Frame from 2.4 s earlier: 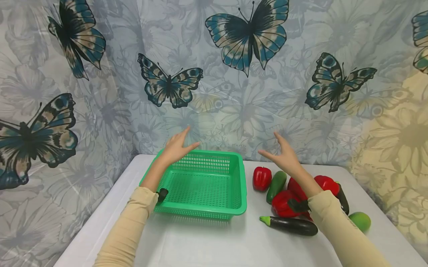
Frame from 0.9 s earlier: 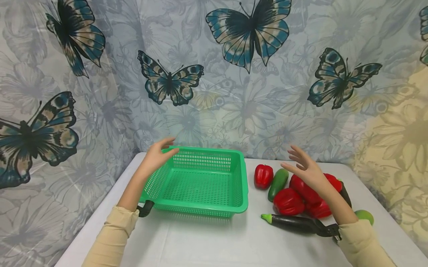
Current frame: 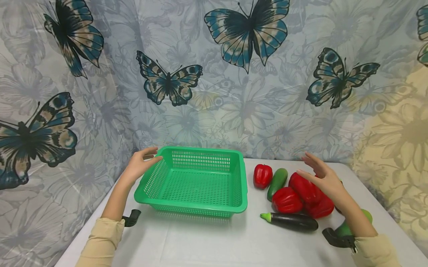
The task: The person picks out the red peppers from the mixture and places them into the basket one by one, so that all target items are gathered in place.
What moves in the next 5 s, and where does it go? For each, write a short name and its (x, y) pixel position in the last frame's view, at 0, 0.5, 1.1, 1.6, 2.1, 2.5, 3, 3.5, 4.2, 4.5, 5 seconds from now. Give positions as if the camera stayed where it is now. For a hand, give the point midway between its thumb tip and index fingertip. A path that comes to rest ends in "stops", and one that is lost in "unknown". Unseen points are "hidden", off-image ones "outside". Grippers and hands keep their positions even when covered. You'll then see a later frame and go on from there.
red bell pepper: (304, 188) (304, 188) (304, 188) (304, 188) (304, 188) (305, 186) (305, 185) (304, 180) (300, 175) (296, 172) (289, 167)
left hand: (165, 153) (155, 156) (151, 162) (151, 166) (152, 170) stops
right hand: (311, 162) (316, 169) (316, 178) (314, 182) (314, 183) (314, 183) (316, 181) (318, 175) (313, 171) (309, 168) (302, 163)

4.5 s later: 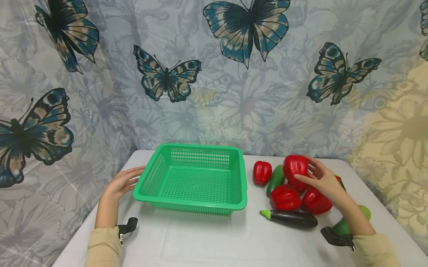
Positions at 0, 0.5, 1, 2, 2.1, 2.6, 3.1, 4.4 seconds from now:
red bell pepper: (296, 169) (289, 164) (285, 161) (272, 151) (270, 150) (263, 146) (255, 144) (235, 144)
right hand: (309, 165) (302, 160) (299, 157) (284, 147) (283, 146) (275, 142) (267, 140) (244, 140)

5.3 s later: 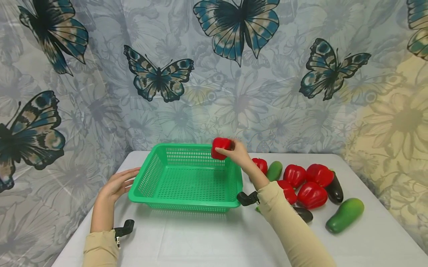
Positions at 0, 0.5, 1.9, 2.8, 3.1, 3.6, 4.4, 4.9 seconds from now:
red bell pepper: (221, 148) (219, 155) (218, 163) (217, 167) (217, 168) stops
right hand: (228, 144) (225, 151) (221, 160) (223, 162) (225, 162) (226, 162) (222, 165) (222, 165)

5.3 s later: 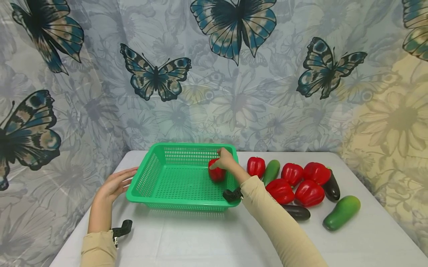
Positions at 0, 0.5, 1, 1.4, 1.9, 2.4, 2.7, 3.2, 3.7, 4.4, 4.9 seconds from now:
right hand: (219, 160) (219, 155) (221, 152) (228, 150) (239, 147) (253, 146) (260, 147) (274, 146) (290, 145) (312, 150) (320, 160)

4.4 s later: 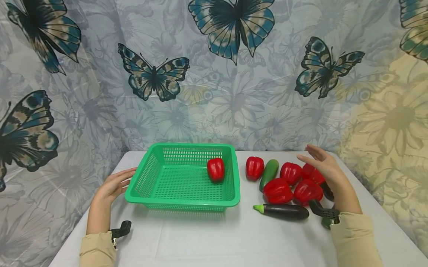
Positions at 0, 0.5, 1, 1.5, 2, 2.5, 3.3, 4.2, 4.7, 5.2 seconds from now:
red bell pepper: (308, 193) (308, 193) (308, 193) (308, 193) (308, 193) (308, 192) (305, 192) (306, 186) (307, 179) (302, 172)
right hand: (311, 150) (319, 159) (319, 171) (319, 179) (321, 182) (321, 185) (313, 187) (315, 183) (316, 175) (312, 168)

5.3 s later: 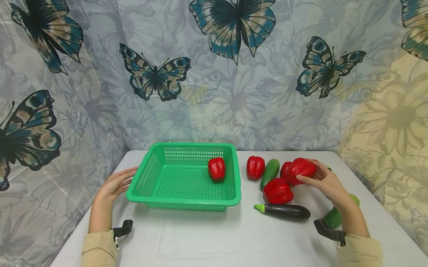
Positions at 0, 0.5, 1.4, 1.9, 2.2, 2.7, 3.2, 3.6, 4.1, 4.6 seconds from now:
red bell pepper: (301, 171) (293, 165) (276, 152) (266, 146) (260, 144) (249, 140) (240, 139) (233, 138) (223, 140) (216, 143)
right hand: (311, 167) (303, 160) (286, 148) (276, 143) (270, 140) (258, 136) (248, 135) (240, 134) (230, 136) (222, 139)

